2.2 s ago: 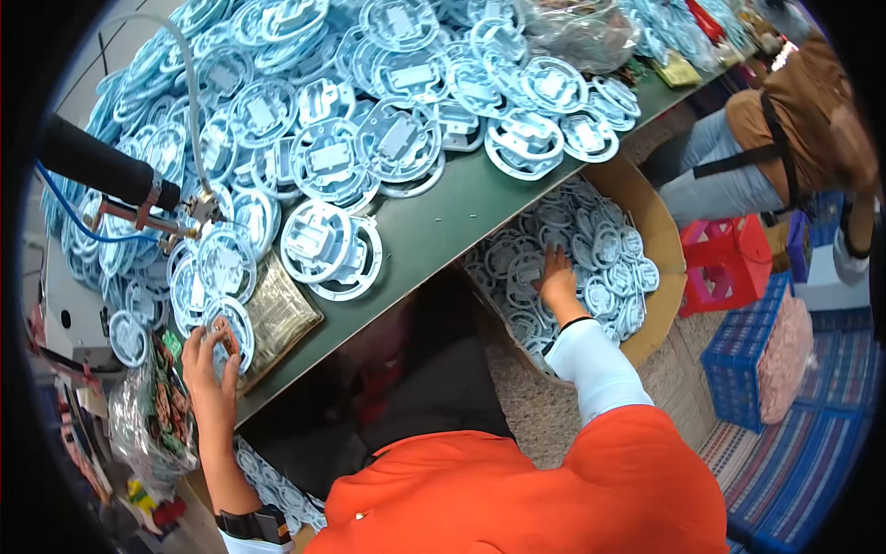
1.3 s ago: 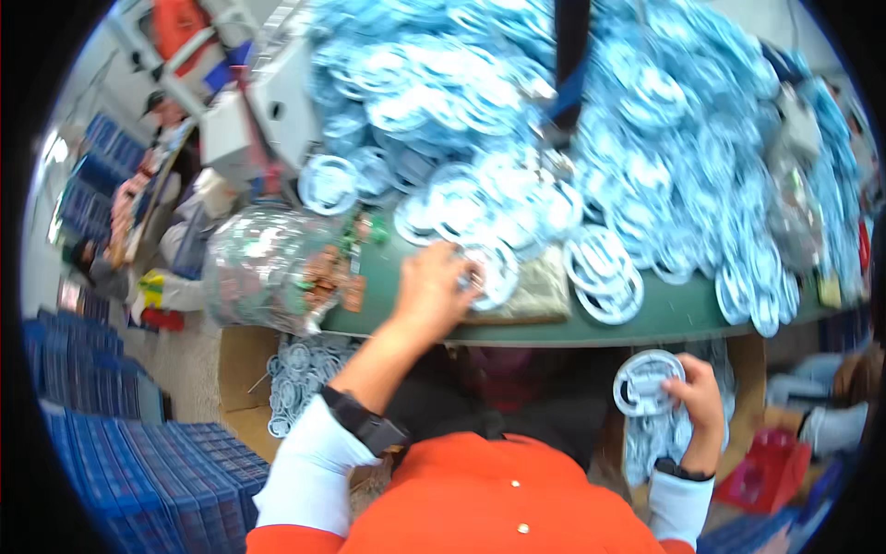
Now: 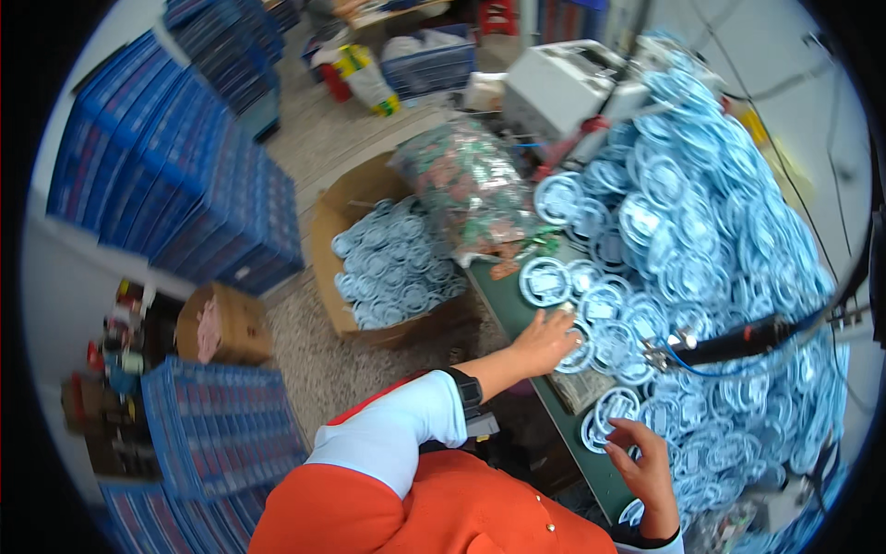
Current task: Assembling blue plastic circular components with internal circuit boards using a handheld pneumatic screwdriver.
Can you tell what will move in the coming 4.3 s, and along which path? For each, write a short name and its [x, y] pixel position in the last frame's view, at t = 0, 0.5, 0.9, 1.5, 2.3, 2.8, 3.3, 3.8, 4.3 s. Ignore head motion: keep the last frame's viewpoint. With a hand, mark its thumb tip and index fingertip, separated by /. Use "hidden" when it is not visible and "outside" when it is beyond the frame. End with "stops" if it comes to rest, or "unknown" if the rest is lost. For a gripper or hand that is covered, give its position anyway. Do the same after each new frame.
red plastic stool: hidden [309, 469] [304, 448] hidden hidden hidden hidden hidden hidden
left hand: [571, 349]/[575, 337] [338, 427]/[335, 419] [287, 437]/[285, 436] [244, 339]/[247, 342] [248, 163]/[249, 166] [250, 128]/[251, 132] [248, 135]/[250, 139] [229, 147]/[232, 151] [217, 161]/[221, 163]
right hand: [608, 450]/[613, 423] [461, 395]/[456, 372] [436, 329]/[432, 320] [304, 232]/[308, 229] [300, 114]/[303, 113] [302, 101]/[308, 99] [244, 106]/[244, 109] [264, 96]/[266, 96] [216, 131]/[217, 130]

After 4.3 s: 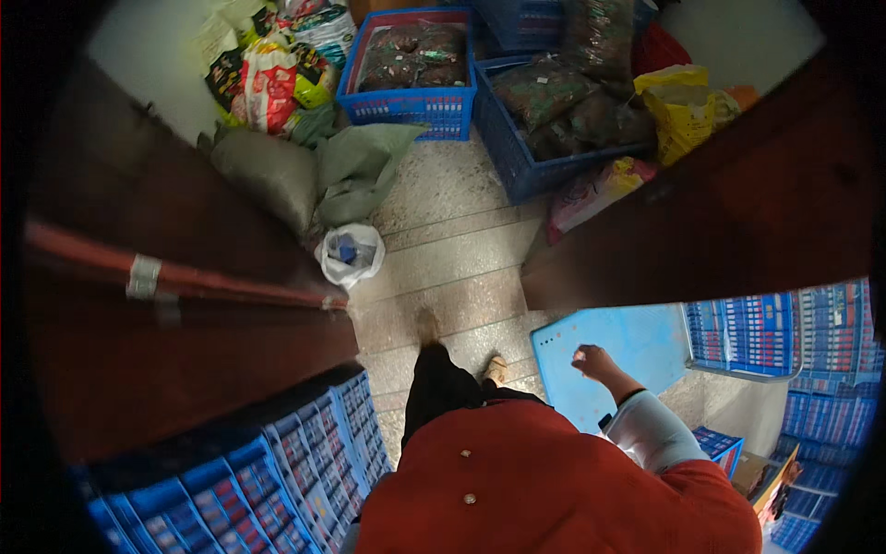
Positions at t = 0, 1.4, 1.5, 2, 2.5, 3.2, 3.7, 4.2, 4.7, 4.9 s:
clear bag of light blue plastic rods: hidden hidden hidden hidden hidden hidden [679, 108] [614, 69] [529, 131] [497, 187]
large clear bag of circuit boards: [599, 35] [599, 35] [599, 35] [597, 37] [570, 27] [577, 27] [580, 18] [595, 22] stops
yellow woven sack: [678, 111] [678, 111] [678, 111] [704, 148] [672, 155] [684, 148] [691, 101] stops
left hand: [380, 448]/[378, 451] [488, 37]/[494, 33] [536, 13]/[546, 5] [591, 15]/outside outside [572, 3]/outside [579, 9]/outside [571, 59]/[586, 78] [536, 109]/[520, 150] [531, 155]/[501, 203]
right hand: [572, 363]/[576, 359] [615, 142]/[620, 150] [634, 118]/[637, 126] [690, 152]/[695, 155] [663, 158]/[668, 156] [672, 157]/[676, 156] [677, 118]/[685, 122] [622, 55]/[632, 66] [509, 121]/[528, 144] [460, 178]/[483, 204]

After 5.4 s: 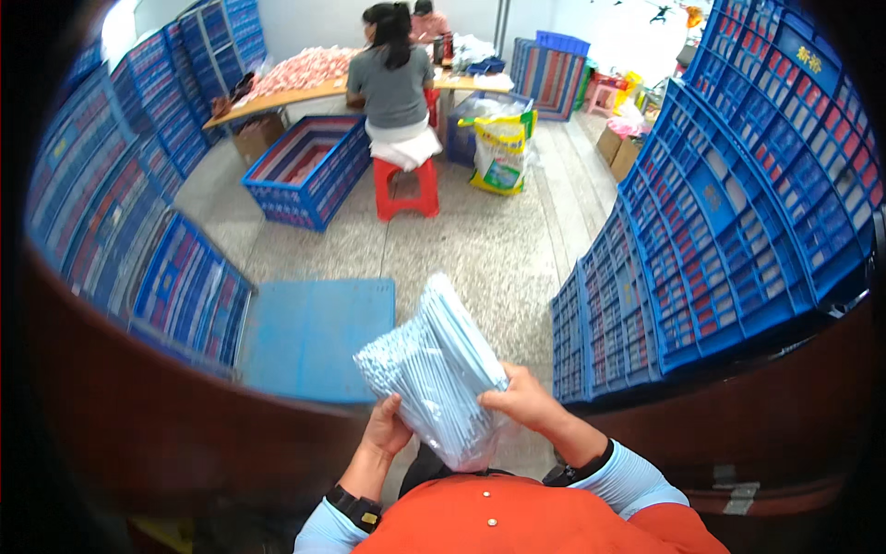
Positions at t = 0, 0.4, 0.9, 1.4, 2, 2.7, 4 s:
clear bag of light blue plastic rods: [436, 374] [461, 247] [500, 157] [556, 117] [643, 133] [732, 184] [780, 202]
left hand: [396, 396]/[415, 373] [428, 260]/[439, 265] [470, 165]/[473, 179] [537, 118]/[538, 135] [629, 132]/[629, 145] [721, 185]/[720, 196] [775, 201]/[772, 204]
right hand: [484, 396]/[477, 376] [490, 258]/[486, 253] [519, 153]/[514, 156] [564, 119]/[564, 124] [649, 136]/[650, 143] [737, 188]/[738, 196] [785, 209]/[784, 213]

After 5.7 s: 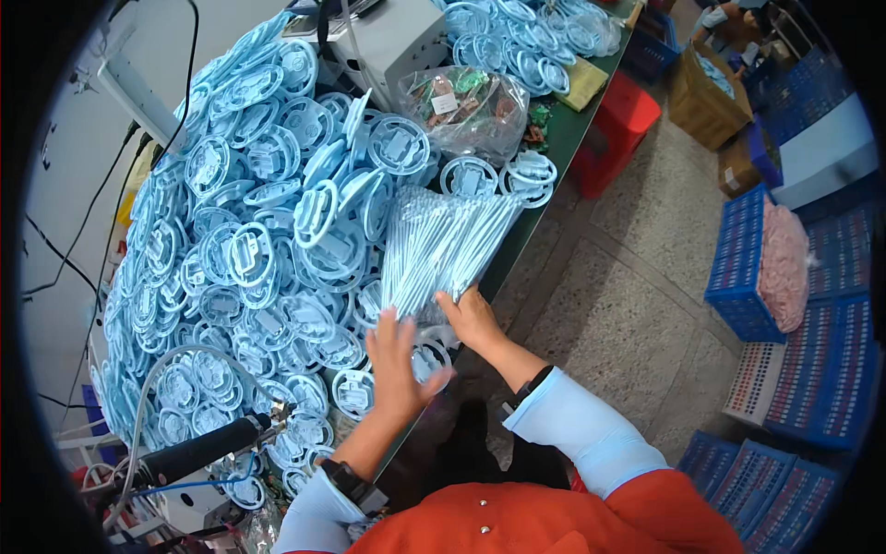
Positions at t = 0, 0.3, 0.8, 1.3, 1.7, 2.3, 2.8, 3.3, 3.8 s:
clear bag of light blue plastic rods: [440, 252] [446, 264] [446, 264] [446, 264] [446, 264] [446, 264] [446, 264] [446, 264] [442, 271]
red plastic stool: [598, 464] [598, 464] [598, 464] [594, 460] [586, 459] [576, 426] [489, 415] [461, 396] [447, 398]
left hand: [447, 371]/[410, 320] [426, 383]/[414, 335] [400, 374]/[382, 335] [400, 364]/[384, 324] [401, 363]/[393, 322] [401, 380]/[382, 341] [422, 378]/[409, 340] [418, 380]/[422, 343] [419, 371]/[412, 355]
right hand: [439, 293]/[459, 277] [526, 350]/[535, 329] [603, 484]/[632, 474] [635, 463]/[652, 476] [614, 463]/[642, 465] [578, 455]/[601, 445] [542, 449]/[558, 440] [524, 433]/[531, 425] [451, 326]/[447, 320]

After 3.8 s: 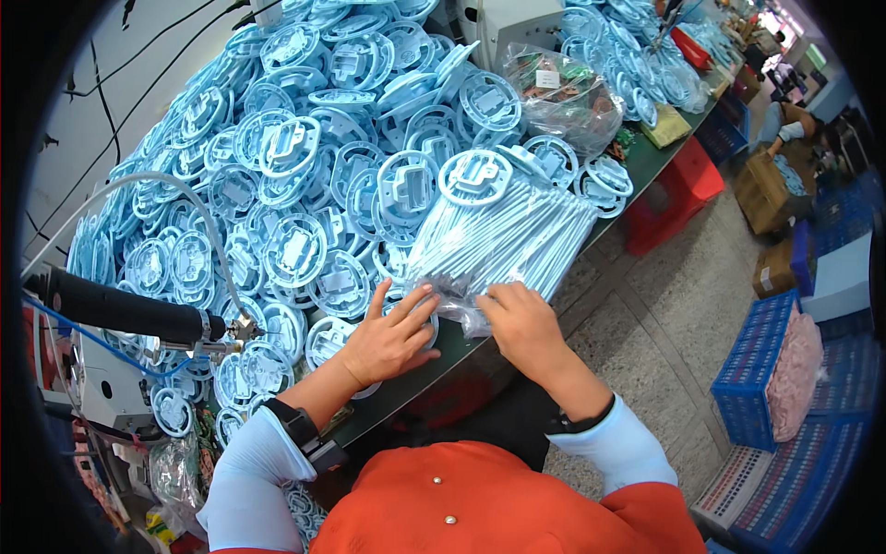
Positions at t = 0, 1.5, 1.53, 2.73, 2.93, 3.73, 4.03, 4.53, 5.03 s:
clear bag of light blue plastic rods: [501, 249] [498, 232] [503, 230] [501, 249] [506, 240] [504, 247] [511, 238] [505, 237] [504, 244]
left hand: [428, 357]/[429, 334] [421, 291]/[406, 274] [424, 294]/[408, 272] [448, 292]/[444, 287] [445, 296]/[442, 298] [478, 300]/[457, 294] [457, 267]/[441, 247] [443, 307]/[440, 307] [429, 310]/[427, 310]
right hand: [491, 314]/[490, 305] [493, 250]/[499, 253] [493, 252]/[502, 254] [463, 224]/[484, 221] [476, 268]/[494, 256] [486, 242]/[500, 243] [482, 255]/[499, 256] [465, 265]/[462, 265] [466, 227]/[471, 224]

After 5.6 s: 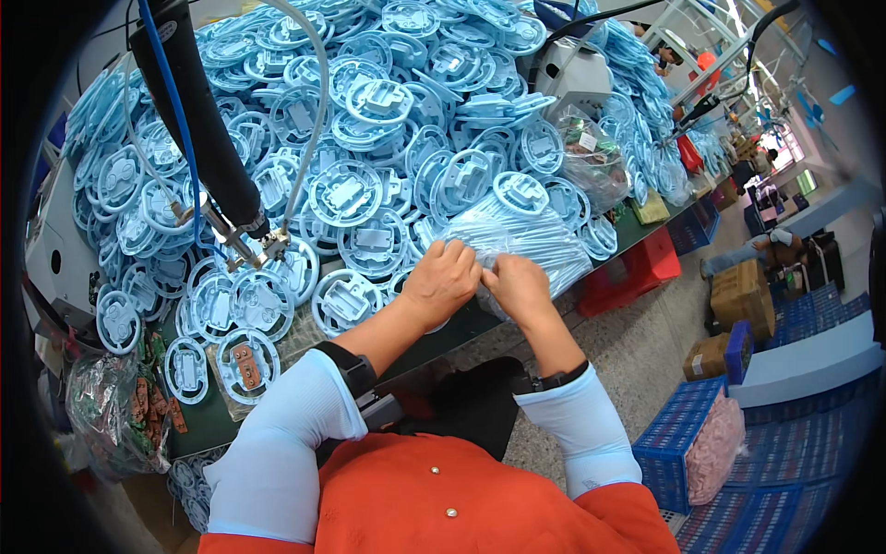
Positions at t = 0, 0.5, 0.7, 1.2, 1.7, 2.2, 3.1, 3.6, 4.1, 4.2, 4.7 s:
clear bag of light blue plastic rods: [515, 247] [506, 252] [491, 254] [503, 267] [520, 250] [525, 236] [517, 245] [503, 242] stops
left hand: [466, 277]/[463, 279] [435, 286]/[432, 285] [403, 248]/[411, 240] [469, 282]/[453, 248] [488, 236]/[485, 202] [474, 247]/[469, 214] [452, 244]/[463, 221] [349, 346]/[361, 333] [319, 388]/[320, 376] [328, 385]/[330, 374] [337, 382]/[340, 369]
right hand: [486, 271]/[502, 274] [517, 209]/[524, 221] [520, 222]/[528, 230] [541, 270]/[571, 246] [501, 263]/[541, 242] [507, 264]/[514, 241] [467, 247]/[470, 246] [606, 245]/[609, 231] [600, 252]/[599, 237] [609, 258]/[609, 242] [589, 103]/[583, 74]

